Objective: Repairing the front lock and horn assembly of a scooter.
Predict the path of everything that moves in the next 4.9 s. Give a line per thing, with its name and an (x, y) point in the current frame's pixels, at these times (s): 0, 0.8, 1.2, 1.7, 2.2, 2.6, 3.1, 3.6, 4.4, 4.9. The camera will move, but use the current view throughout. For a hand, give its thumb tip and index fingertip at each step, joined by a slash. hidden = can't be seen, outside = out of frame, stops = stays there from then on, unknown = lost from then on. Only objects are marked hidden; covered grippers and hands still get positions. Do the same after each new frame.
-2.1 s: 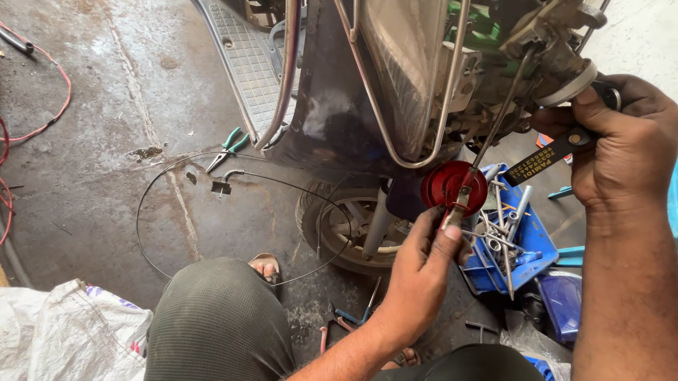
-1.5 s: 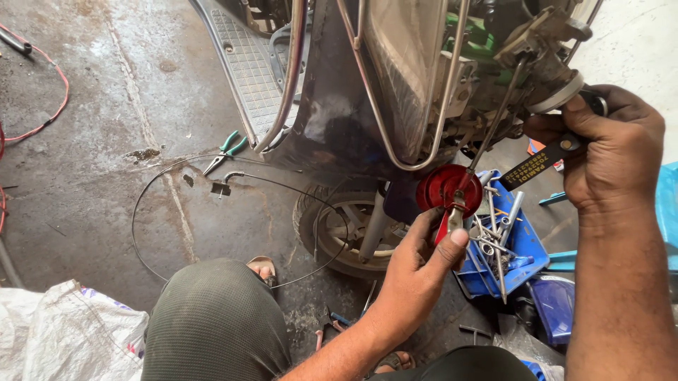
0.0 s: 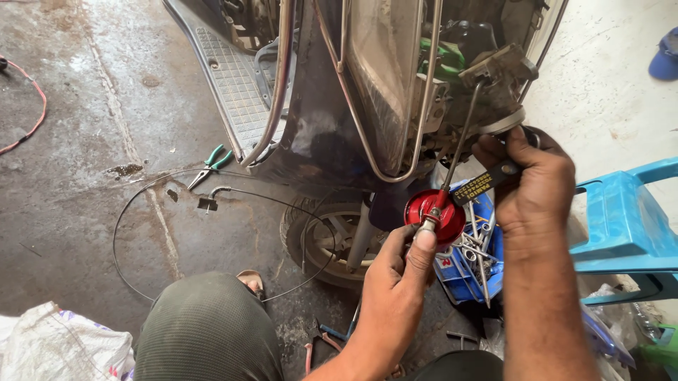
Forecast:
red oil can: (434, 218) (442, 220) (404, 236) (161, 193) (171, 280) (181, 261) (200, 265) (223, 270) stops
key with black strap keychain: (506, 169) (492, 178) (487, 171) (505, 181) (491, 189) (503, 198) (496, 182) (488, 194) (518, 193) (527, 149)
metal ignition lock assembly: (500, 93) (491, 93) (497, 88) (489, 99) (483, 107) (493, 109) (494, 102) (506, 101) (500, 110) (498, 106)
left hand: (428, 235)/(436, 231) (424, 235)/(439, 236) (386, 265)/(385, 250) (157, 231)/(164, 216) (171, 293)/(177, 288) (203, 270)/(182, 259) (478, 128)/(540, 10) (472, 111)/(522, 54) (469, 128)/(504, 62) (472, 115)/(495, 57)
right hand: (518, 128)/(509, 121) (509, 129)/(504, 122) (515, 123)/(507, 115) (502, 134)/(502, 120) (508, 143)/(503, 134) (523, 146)/(511, 136) (522, 132)/(506, 136) (521, 139)/(503, 145) (518, 145)/(507, 151) (514, 136)/(513, 138)

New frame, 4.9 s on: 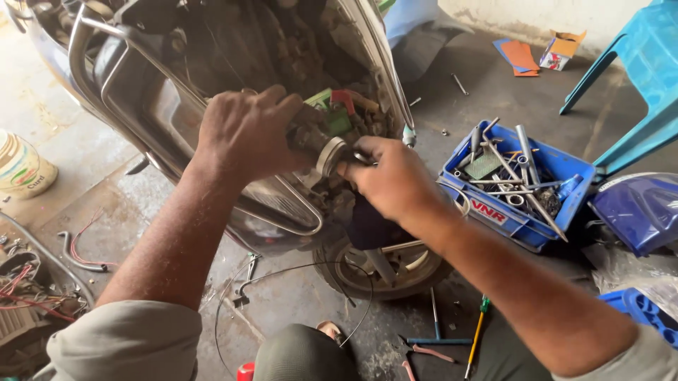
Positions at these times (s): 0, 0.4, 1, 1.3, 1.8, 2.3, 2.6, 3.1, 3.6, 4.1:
key with black strap keychain: (364, 159) (389, 199) (364, 169) (382, 205) (365, 161) (379, 197) (383, 202) (362, 162) (373, 191) (369, 166)
left hand: (311, 158)/(289, 108) (314, 158)/(293, 107) (307, 161)/(293, 107) (309, 155)/(295, 103) (308, 160)/(294, 105) (314, 166)/(296, 104) (315, 163)/(294, 106) (313, 166)/(293, 111) (308, 169)/(296, 117) (313, 173)/(293, 114)
right hand: (340, 161)/(348, 158) (348, 157)/(352, 167) (349, 166)/(359, 175) (357, 151)/(357, 175) (344, 170)/(344, 165) (343, 164)/(341, 166) (349, 166)/(346, 171) (339, 175)/(347, 177) (341, 176)/(345, 183) (351, 175)/(356, 180)

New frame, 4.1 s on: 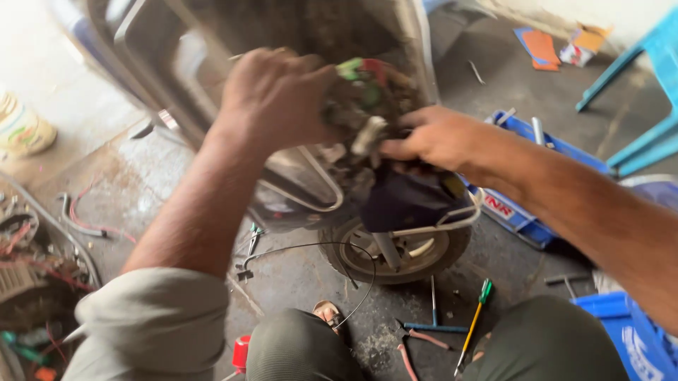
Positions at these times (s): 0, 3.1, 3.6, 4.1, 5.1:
key with black strap keychain: (400, 143) hidden (398, 113) (393, 112) (412, 131)
metal ignition lock assembly: (355, 123) hidden (347, 110) (345, 111) (345, 116)
left hand: (339, 148)/(319, 81) (361, 174)/(348, 138) (337, 137)/(290, 87) (331, 132)/(295, 84) (328, 133)/(294, 87)
right hand: (380, 152)/(384, 158) (430, 175)/(430, 176) (385, 132)/(391, 116) (374, 135)/(380, 132) (377, 132)/(383, 123)

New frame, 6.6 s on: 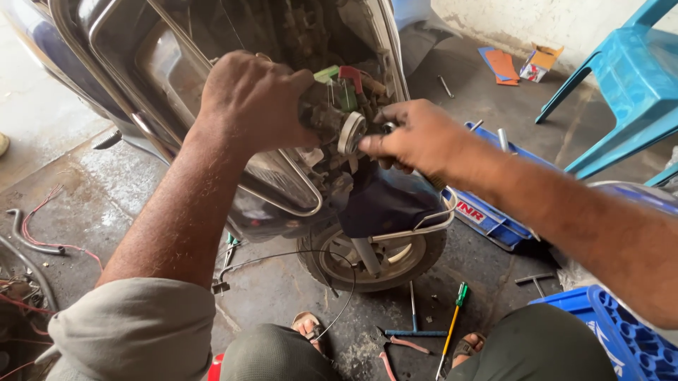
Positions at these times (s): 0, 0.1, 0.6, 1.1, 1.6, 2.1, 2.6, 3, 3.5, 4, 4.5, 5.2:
key with black strap keychain: (392, 138) (416, 166) (410, 164) (384, 137) (410, 171) (405, 165) (390, 140) (404, 178) (408, 171) (410, 176) (411, 165) (408, 171)
right hand: (364, 146)/(372, 133) (365, 134)/(369, 145) (367, 140)/(372, 147) (362, 152)/(369, 139) (363, 142)/(365, 144) (359, 141)/(359, 144) (358, 144)/(358, 144) (367, 131)/(364, 157) (368, 134)/(369, 149) (370, 128)/(372, 142) (367, 129)/(367, 143) (370, 129)/(364, 154)

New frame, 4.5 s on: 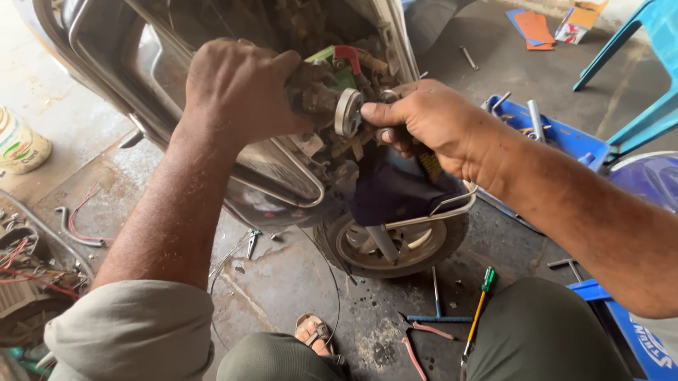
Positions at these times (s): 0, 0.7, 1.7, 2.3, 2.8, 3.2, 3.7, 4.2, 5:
key with black strap keychain: (417, 148) (414, 155) (477, 164) (456, 208) (408, 161) (396, 165) (375, 157) (396, 149) (377, 118)
metal ignition lock assembly: (329, 103) (330, 105) (327, 99) (302, 102) (312, 99) (330, 100) stops
left hand: (324, 129)/(281, 73) (326, 131)/(285, 63) (308, 120)/(284, 59) (295, 114)/(278, 56) (310, 113)/(289, 50) (314, 123)/(292, 49) (316, 122)/(288, 60) (308, 116)/(286, 55) (320, 126)/(285, 63)
right hand: (365, 111)/(366, 126) (368, 111)/(364, 139) (460, 123)/(451, 151) (450, 210)/(454, 197) (398, 130)/(389, 147) (394, 119)/(381, 143) (370, 108)/(357, 126) (374, 113)/(372, 140) (351, 129)/(362, 139)

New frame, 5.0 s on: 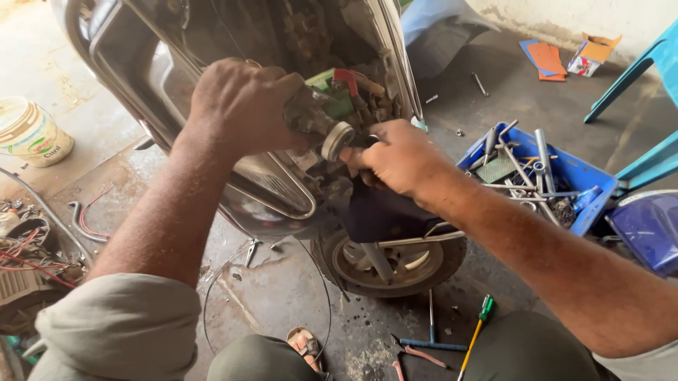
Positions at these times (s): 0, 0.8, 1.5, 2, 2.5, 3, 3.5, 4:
key with black strap keychain: (367, 146) (404, 166) (459, 167) (449, 187) (390, 175) (479, 198) (465, 165) (494, 200)
metal ignition lock assembly: (321, 127) (326, 118) (337, 118) (337, 130) (314, 133) (350, 110) (349, 113) (355, 102)
left hand: (315, 149)/(288, 90) (309, 131)/(269, 71) (307, 127)/(344, 118) (301, 139)/(323, 137) (305, 145)/(320, 138) (311, 133)/(342, 145) (304, 145)/(332, 161) (307, 141)/(329, 162)
right hand: (341, 155)/(352, 164) (349, 125)/(364, 147) (414, 140)/(431, 160) (426, 135)/(441, 159) (371, 183)/(381, 150) (450, 123)/(458, 163) (441, 130)/(443, 141) (464, 112)/(462, 129)

